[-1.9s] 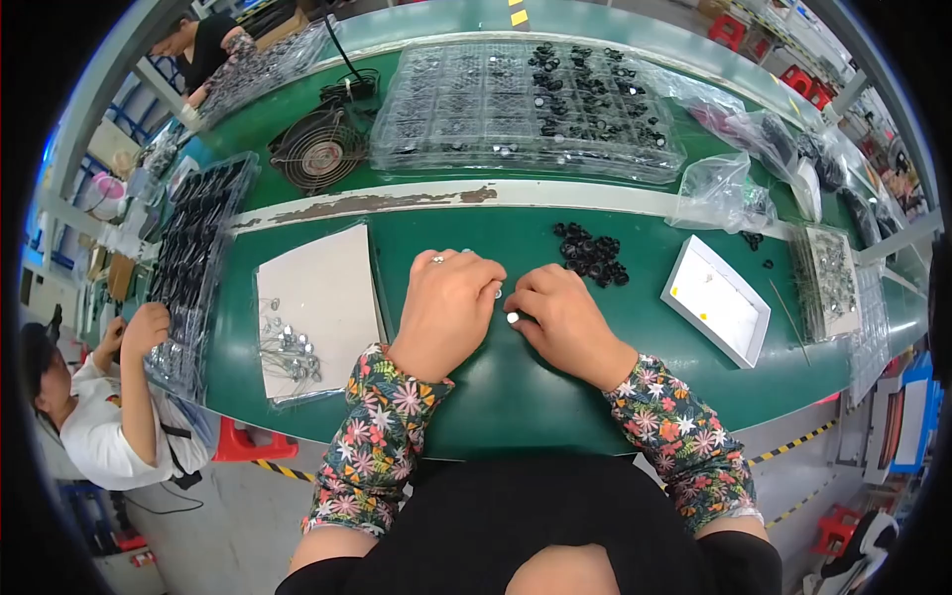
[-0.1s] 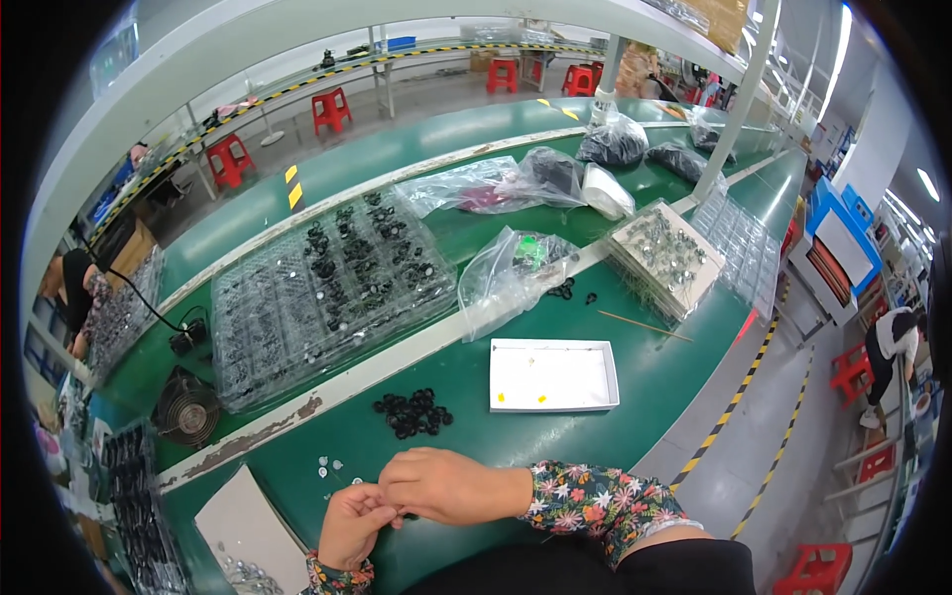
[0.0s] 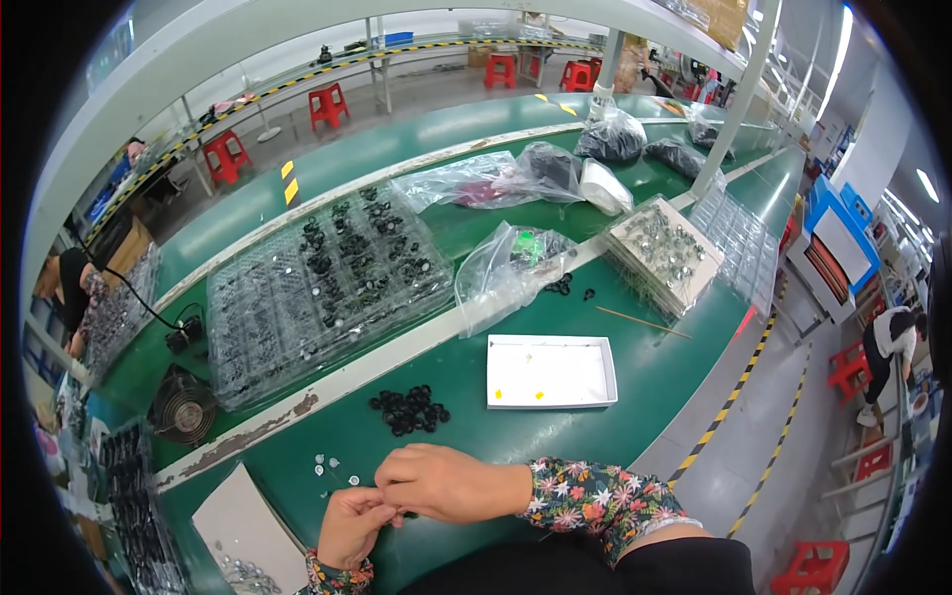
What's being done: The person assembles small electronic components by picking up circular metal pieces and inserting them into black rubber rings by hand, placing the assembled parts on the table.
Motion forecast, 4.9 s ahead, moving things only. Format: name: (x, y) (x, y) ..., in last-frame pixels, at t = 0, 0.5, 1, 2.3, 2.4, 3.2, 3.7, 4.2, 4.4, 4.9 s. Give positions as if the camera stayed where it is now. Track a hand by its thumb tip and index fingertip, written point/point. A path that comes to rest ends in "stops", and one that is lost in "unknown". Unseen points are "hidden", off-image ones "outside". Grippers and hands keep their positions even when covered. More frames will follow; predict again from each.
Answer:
round metal piece with thin wire: hidden hidden hidden (412, 495) (411, 495) (405, 487) (393, 484) (401, 475) (395, 478) (407, 483)
left hand: (397, 508)/(402, 499) (396, 502)/(403, 493) (406, 494)/(419, 489) (411, 495)/(421, 487) (410, 495)/(421, 487) (399, 487)/(411, 478) (389, 483)/(397, 477) (392, 476)/(401, 475) (390, 477)/(401, 475) (400, 480)/(412, 479)
right hand: (409, 513)/(402, 503) (417, 520)/(407, 510) (422, 499)/(406, 491) (424, 492)/(421, 484) (425, 493)/(422, 484) (430, 479)/(428, 475) (534, 363)/(536, 354) (447, 441)/(444, 431) (419, 487)/(410, 475) (424, 482)/(415, 472)

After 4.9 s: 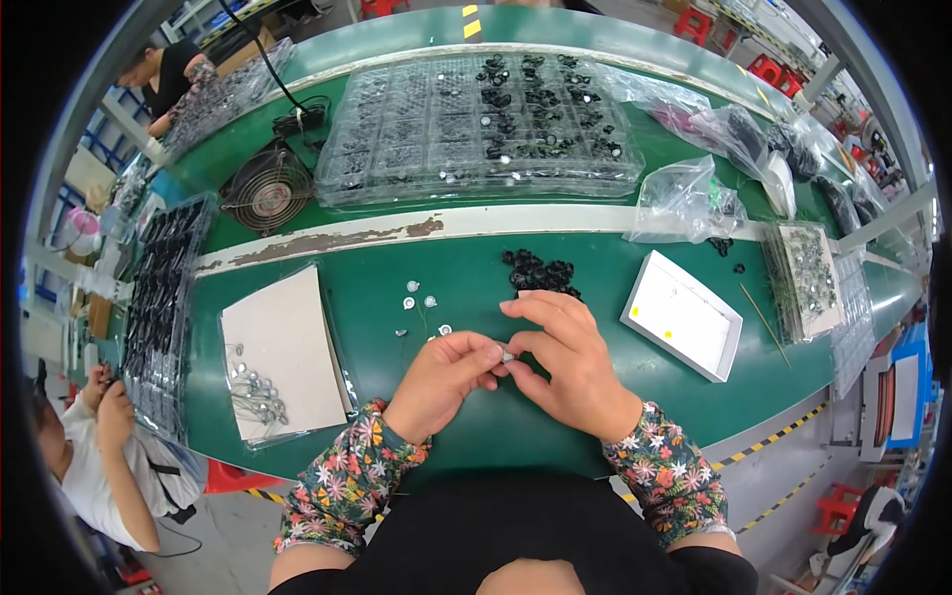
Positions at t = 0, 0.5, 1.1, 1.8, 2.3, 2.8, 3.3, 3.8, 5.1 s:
round metal piece with thin wire: (506, 356) (506, 369) (534, 344) (520, 349) (521, 350) (522, 348) (520, 349) (517, 349) (514, 356)
black rubber ring: hidden hidden (503, 333) (497, 337) (503, 344) (506, 339) (511, 346) (513, 348) (514, 354)
left hand: (497, 350)/(509, 353) (509, 270)/(508, 252) (508, 349)/(519, 312) (501, 341)/(514, 317) (503, 349)/(517, 324) (495, 342)/(511, 324) (498, 349)/(517, 331) (502, 355)/(516, 334) (505, 359)/(515, 343)
right hand: (525, 363)/(527, 348) (524, 375)/(530, 365) (542, 354)/(557, 336) (532, 359)/(540, 339) stops

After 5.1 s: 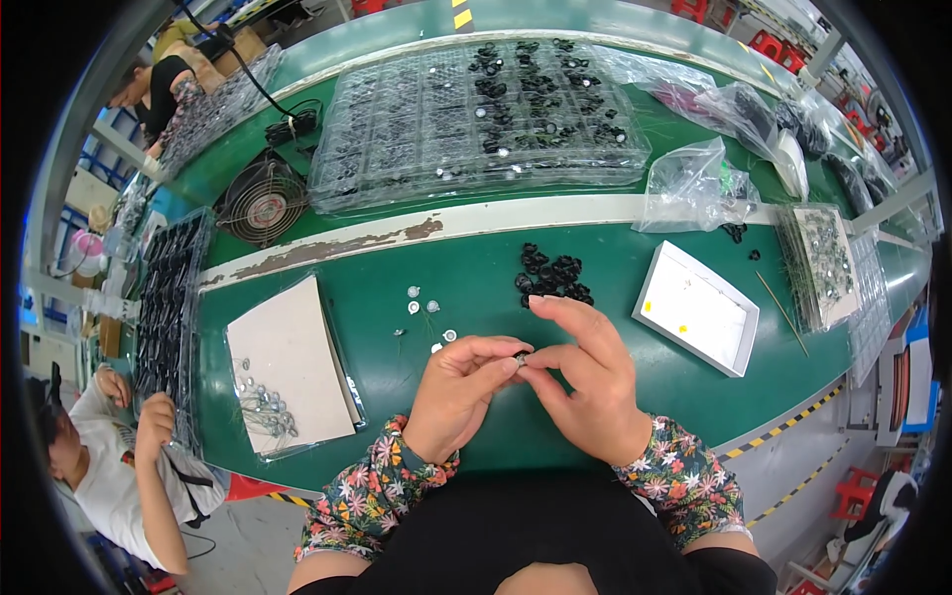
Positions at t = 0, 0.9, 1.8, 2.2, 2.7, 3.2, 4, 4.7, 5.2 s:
round metal piece with thin wire: (521, 360) (531, 365) (515, 354) (513, 353) (508, 348) (503, 342) (519, 364) (535, 398) (535, 398)
black rubber ring: (521, 358) (531, 365) (515, 354) (513, 353) (508, 348) (504, 342) (521, 364) (535, 398) (535, 398)
left hand: (512, 363)/(522, 345) (521, 374)/(537, 358) (515, 357)/(517, 346) (515, 356)/(519, 347) (514, 361)/(522, 326) (512, 357)/(516, 327) (521, 379)/(527, 355) (506, 373)/(510, 360) (455, 345)/(449, 334)
right hand: (540, 369)/(551, 360) (534, 377)/(535, 338) (533, 359)/(541, 353) (530, 358)/(540, 352) (528, 351)/(533, 341) (544, 346)/(540, 341) (629, 347)/(629, 335) (574, 366)/(570, 354) (562, 369)/(560, 355)

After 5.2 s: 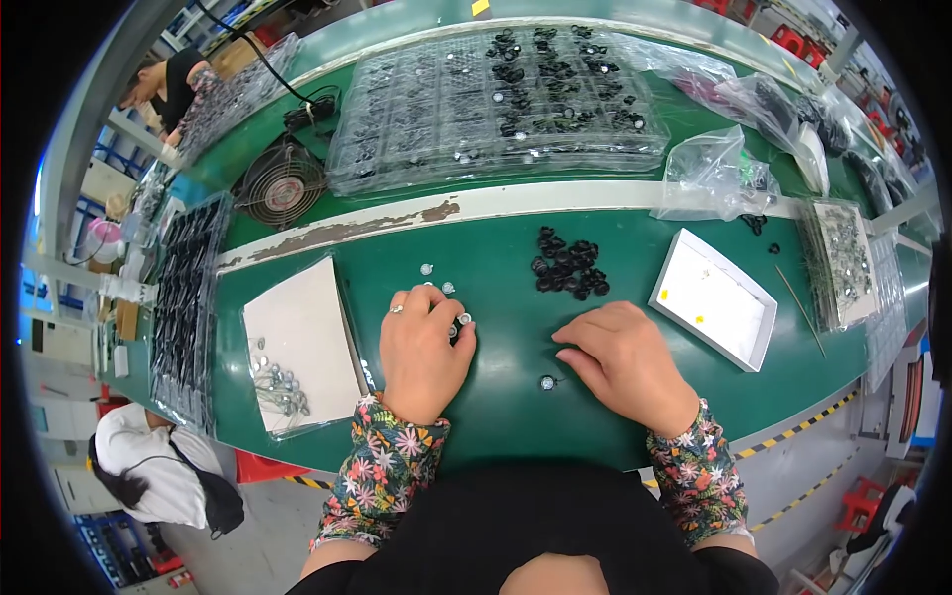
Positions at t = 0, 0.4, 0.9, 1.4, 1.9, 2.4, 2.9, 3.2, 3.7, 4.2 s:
round metal piece with thin wire: (464, 318) (525, 350) (533, 369) (529, 356) (527, 348) (529, 350) (528, 348) (530, 346) (530, 348) (519, 337)
left hand: (472, 327)/(465, 316) (526, 360)/(526, 345) (521, 350)/(526, 353) (522, 352)/(537, 344) (520, 348)/(525, 341) (524, 350)/(526, 345) (524, 348)/(526, 343) (525, 345)/(527, 341) (521, 342)/(528, 340) (509, 330)/(523, 331)
right hand: (577, 355)/(575, 340) (554, 361)/(557, 349) (551, 369)/(557, 362) (548, 368)/(555, 353) (550, 363)/(549, 347) (549, 364)/(550, 349) (546, 363)/(550, 353) (550, 358)/(553, 350) (552, 348)/(561, 347) (685, 279)/(689, 278)

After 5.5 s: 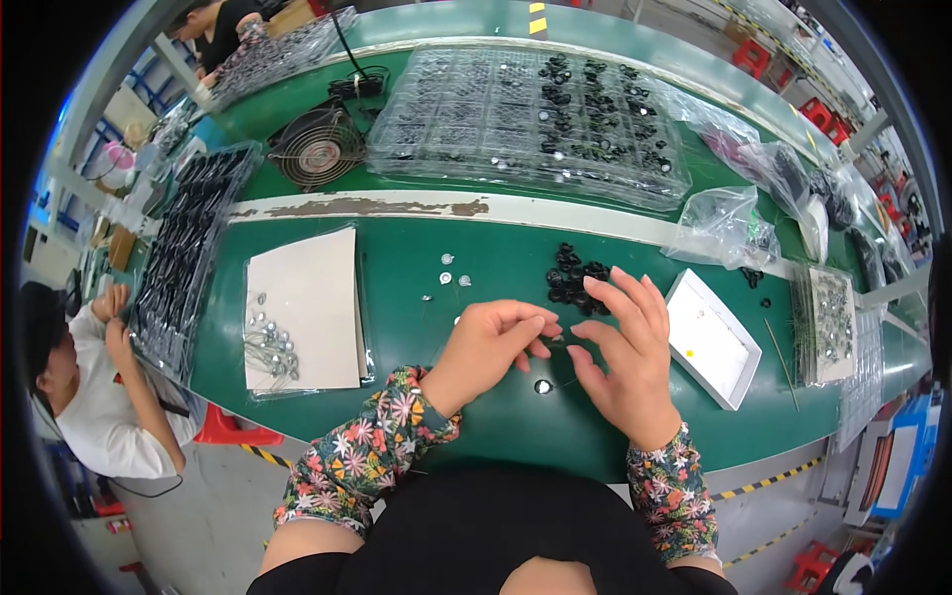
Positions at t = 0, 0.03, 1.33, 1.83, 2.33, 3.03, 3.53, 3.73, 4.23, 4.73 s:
round metal piece with thin wire: (556, 336) (554, 341) (582, 339) (588, 337) (607, 314) (558, 334) stops
left hand: (544, 322)/(559, 320) (543, 321)/(559, 319) (577, 351)/(583, 338) (574, 354)/(585, 325) (555, 307)/(555, 290) (537, 333)/(555, 318) stops
right hand: (591, 348)/(595, 336) (590, 348)/(594, 334) (594, 339)/(583, 340) (600, 345)/(592, 334) (619, 321)/(609, 308) (570, 351)/(571, 332) stops

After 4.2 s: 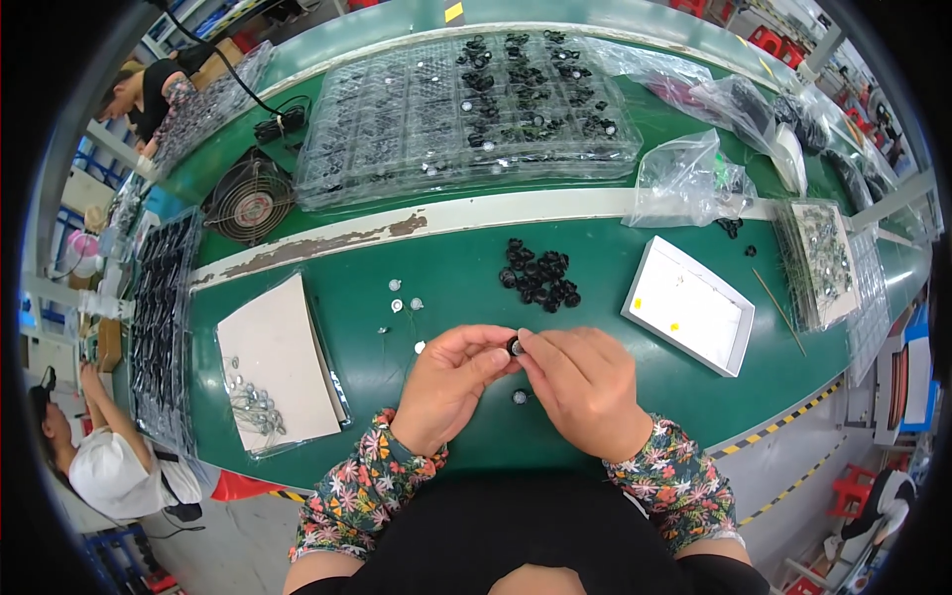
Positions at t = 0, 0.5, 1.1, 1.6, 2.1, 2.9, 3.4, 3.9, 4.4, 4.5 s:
round metal piece with thin wire: (518, 348) (515, 346) (516, 348) (515, 352) (512, 352) (517, 356) (515, 340) (506, 337) (497, 334) (495, 333)
black rubber ring: (513, 347) (513, 345) (514, 347) (514, 349) (512, 350) (517, 356) (515, 340) (499, 338) (483, 337) (495, 333)
left hand: (502, 354)/(514, 334) (502, 349)/(514, 332) (505, 350)/(519, 332) (508, 358)/(520, 337) (503, 357)/(516, 338) (512, 369)/(525, 348) (509, 352)/(518, 333) (471, 344)/(479, 335) (478, 348)/(485, 324) (494, 348)/(501, 321)
right hand: (540, 360)/(534, 338) (536, 357)/(532, 335) (538, 358)/(536, 344) (540, 363)/(534, 350) (528, 361)/(540, 345) (525, 358)/(534, 331) (530, 349)/(542, 341) (499, 355)/(511, 348) (504, 354)/(504, 338) (522, 351)/(520, 338)

